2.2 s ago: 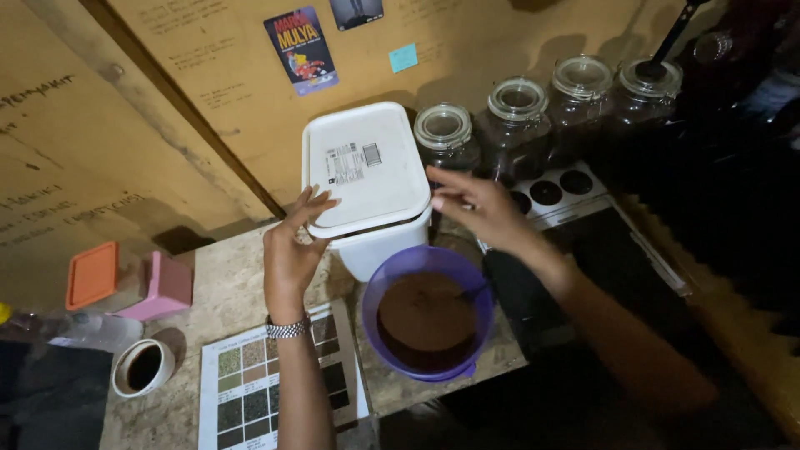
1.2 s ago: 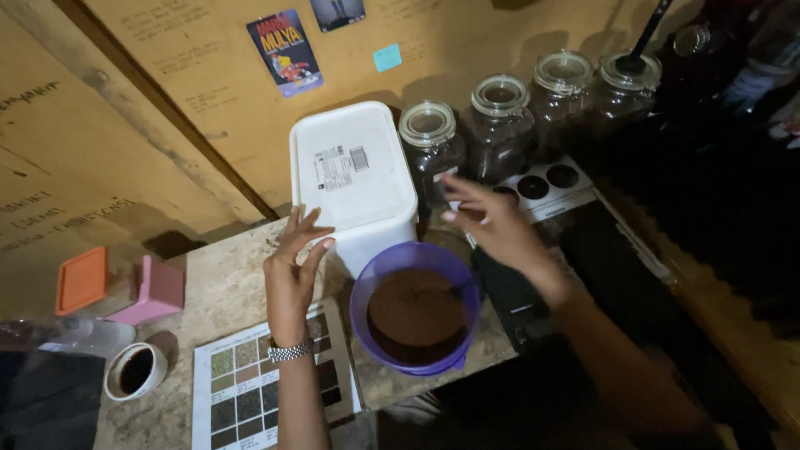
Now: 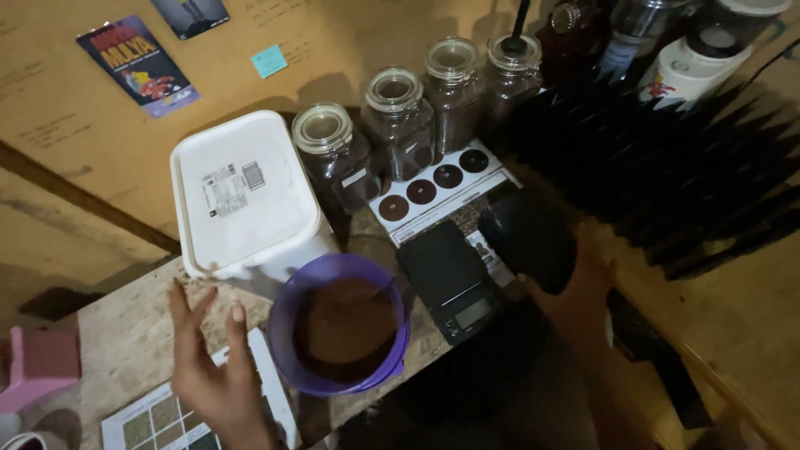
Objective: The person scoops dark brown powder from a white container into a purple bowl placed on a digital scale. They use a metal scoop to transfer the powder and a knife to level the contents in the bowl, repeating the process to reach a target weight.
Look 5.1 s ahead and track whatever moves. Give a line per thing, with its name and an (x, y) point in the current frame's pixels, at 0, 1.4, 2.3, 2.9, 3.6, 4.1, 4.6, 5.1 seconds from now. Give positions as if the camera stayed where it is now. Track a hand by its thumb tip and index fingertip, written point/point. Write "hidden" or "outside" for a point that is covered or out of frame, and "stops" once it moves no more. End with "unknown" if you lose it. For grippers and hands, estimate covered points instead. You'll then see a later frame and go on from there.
black foil pouch: (531, 238) (476, 348) (485, 349) (486, 351) (492, 355) (493, 334) (469, 285) (467, 285)
left hand: (238, 309)/(214, 291) (432, 310)/(437, 311) (470, 304)/(476, 301) (480, 306)/(484, 307) (488, 310)/(489, 304) (483, 304)/(462, 295) (469, 306)/(468, 319) (474, 307)/(466, 321)
right hand: (522, 280)/(583, 227) (528, 312)/(520, 294) (517, 320)/(510, 315) (512, 332)/(510, 324) (518, 339)/(518, 336) (513, 300)/(513, 296) (485, 305)/(486, 291) (492, 299)/(501, 269)

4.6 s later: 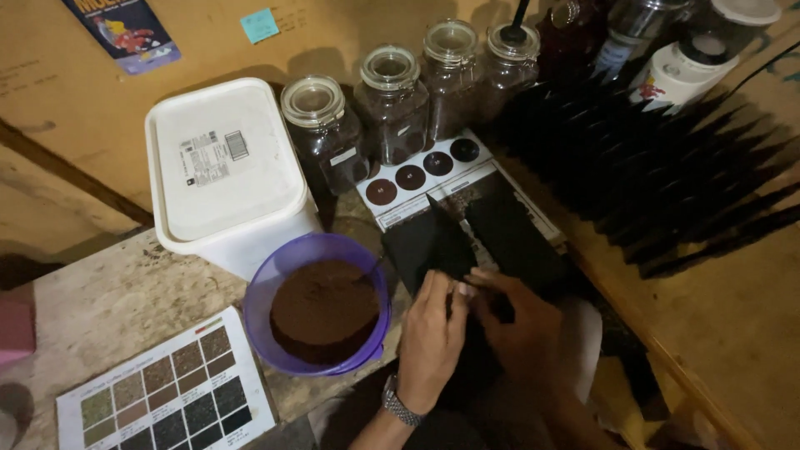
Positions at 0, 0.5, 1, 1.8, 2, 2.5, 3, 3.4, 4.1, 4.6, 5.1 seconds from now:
black foil pouch: (460, 269) (457, 271) (462, 294) (481, 248) (500, 248) (495, 269) (475, 284) (456, 272) (402, 270) (340, 277) (240, 295)
left hand: (456, 291)/(455, 305) (460, 294)/(452, 307) (454, 268)/(451, 277) (431, 255)/(455, 260) (424, 264)/(437, 256) (435, 280)/(441, 271) (416, 301)/(403, 292) (389, 292)/(395, 283) (340, 295)/(347, 300) (269, 313)/(273, 312) (278, 313)/(264, 272)
right hand: (473, 292)/(475, 277) (479, 287)/(490, 257) (486, 295)/(497, 274) (521, 256)/(539, 253) (566, 243)/(567, 240) (552, 249)/(557, 237) (534, 251)/(530, 259) (519, 249)/(517, 254) (473, 254)/(480, 238) (413, 274)/(420, 275) (318, 340)/(299, 310)

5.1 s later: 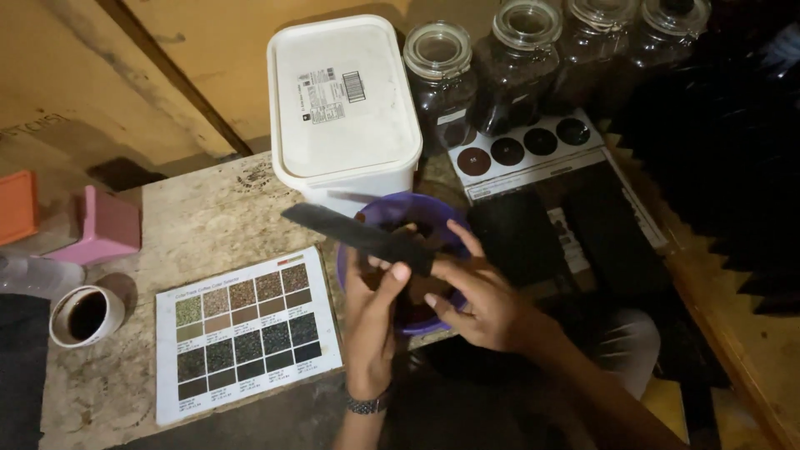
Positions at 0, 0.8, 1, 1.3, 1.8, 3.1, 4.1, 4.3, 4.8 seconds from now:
black foil pouch: (362, 238) (324, 236) (320, 232) (309, 234) (306, 238) (350, 246) (301, 252) (302, 251) (299, 246)
long-handled dark spoon: hidden (459, 242) (455, 243) (442, 234) (413, 259) (457, 241) (447, 257) (426, 267) (440, 257)
left hand: (407, 264)/(384, 219) (388, 253)/(312, 224) (386, 249)/(308, 220) (368, 243)/(297, 227) (361, 252)/(311, 233) (378, 262)/(355, 234) (335, 258)/(294, 262) (337, 259)/(292, 265) (340, 257)/(302, 245)
right hand: (429, 298)/(414, 264) (463, 247)/(466, 232) (469, 244)/(464, 240) (472, 237)/(468, 229) (430, 262)/(428, 258) (495, 233)/(488, 228) (479, 256)/(481, 250) (441, 273)/(443, 265) (464, 256)/(465, 250)

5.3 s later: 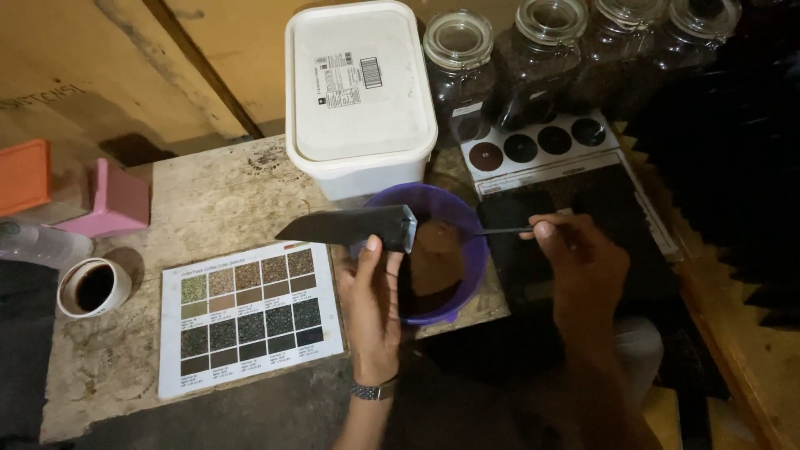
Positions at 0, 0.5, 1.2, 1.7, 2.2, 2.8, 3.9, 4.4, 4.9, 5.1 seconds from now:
black foil pouch: (350, 228) (377, 232) (318, 231) (316, 230) (347, 226) (377, 231) (326, 236) (355, 237) (382, 243) (376, 244)
long-handled dark spoon: (485, 233) (450, 234) (458, 240) (447, 243) (486, 230) (445, 231) (455, 249) (487, 235) (449, 241) (448, 242)
left hand: (374, 241)/(347, 215) (408, 249)/(379, 217) (351, 237)/(322, 221) (353, 237)/(322, 227) (375, 238)/(350, 217) (407, 247)/(375, 219) (362, 246)/(329, 224) (387, 252)/(357, 224) (417, 258)/(387, 227) (404, 259)/(379, 231)
right hand: (539, 225)/(532, 220) (475, 239)/(468, 227) (493, 237)/(496, 232) (461, 246)/(465, 238) (535, 222)/(531, 217) (461, 239)/(453, 228) (478, 253)/(481, 246) (543, 225)/(538, 224) (464, 246)/(457, 236) (469, 252)/(460, 238)

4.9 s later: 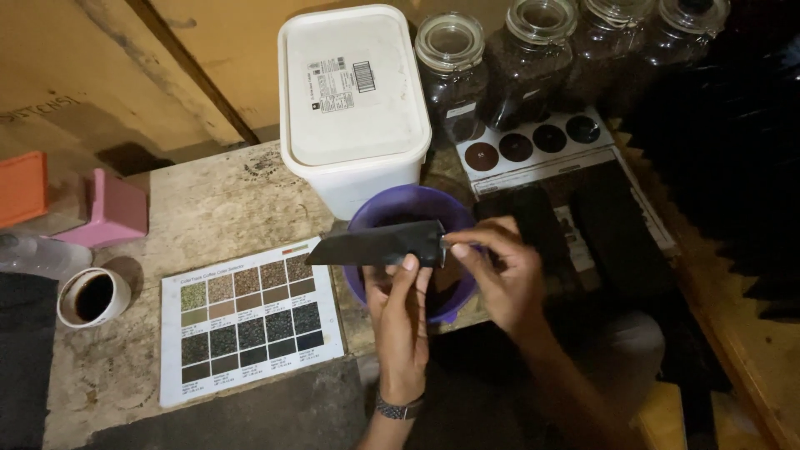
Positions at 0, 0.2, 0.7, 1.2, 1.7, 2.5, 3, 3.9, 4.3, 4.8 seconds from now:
black foil pouch: (378, 245) (371, 246) (347, 252) (403, 250) (428, 235) (422, 233) (436, 231) (789, 258) outside (594, 232)
long-handled dark spoon: (445, 241) (443, 243) (476, 226) (478, 256) stops
left hand: (412, 259)/(382, 229) (399, 261)/(374, 233) (364, 268)/(348, 241) (393, 263)/(414, 241) (374, 258)/(376, 229) (433, 269)/(330, 232) (439, 272)/(363, 222) (447, 263)/(391, 213) (449, 269)/(400, 217) (449, 268)/(396, 218)
right hand: (458, 247)/(452, 236) (464, 252)/(455, 239) (531, 230)/(524, 226) (474, 252)/(476, 236) (478, 212)/(475, 211) (466, 209)/(464, 208) (485, 210)/(485, 207) outside outside (670, 222)/(662, 214)

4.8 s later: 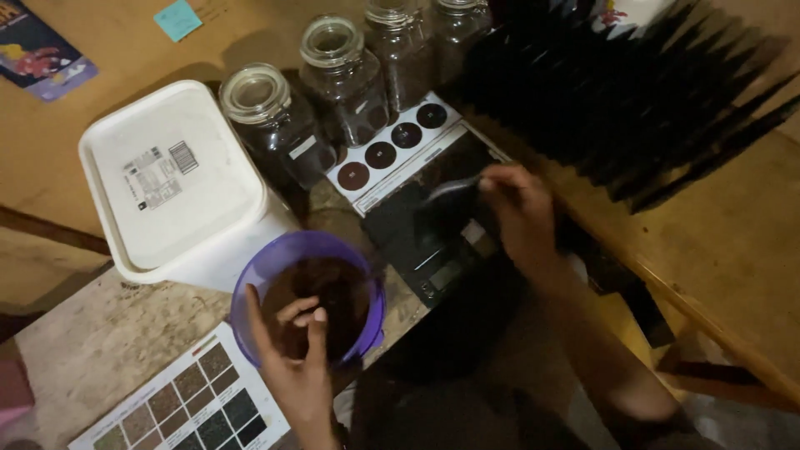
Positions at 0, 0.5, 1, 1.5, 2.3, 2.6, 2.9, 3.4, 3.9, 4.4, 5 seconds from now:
black foil pouch: (446, 212) (413, 211) (411, 210) (411, 210) (411, 210) (411, 210) (411, 210) (407, 210) (404, 215) (378, 239) (227, 295)
left hand: (315, 311)/(246, 286) (310, 306)/(241, 282) (311, 302)/(242, 280) (312, 301)/(242, 279) (311, 302)/(239, 283) (312, 300)/(240, 280) (314, 299)/(240, 281) (316, 301)/(242, 283) (308, 305)/(239, 283) (304, 290)/(332, 258) (184, 336)/(215, 268)
right hand: (489, 182)/(486, 176) (438, 179)/(438, 180) (456, 181)/(450, 174) (455, 182)/(450, 177) (452, 191)/(449, 184) (451, 193)/(448, 188) (445, 198)/(444, 186) (443, 185)/(439, 172) (430, 190)/(430, 182) (393, 194)/(394, 192) (299, 270)/(297, 260)

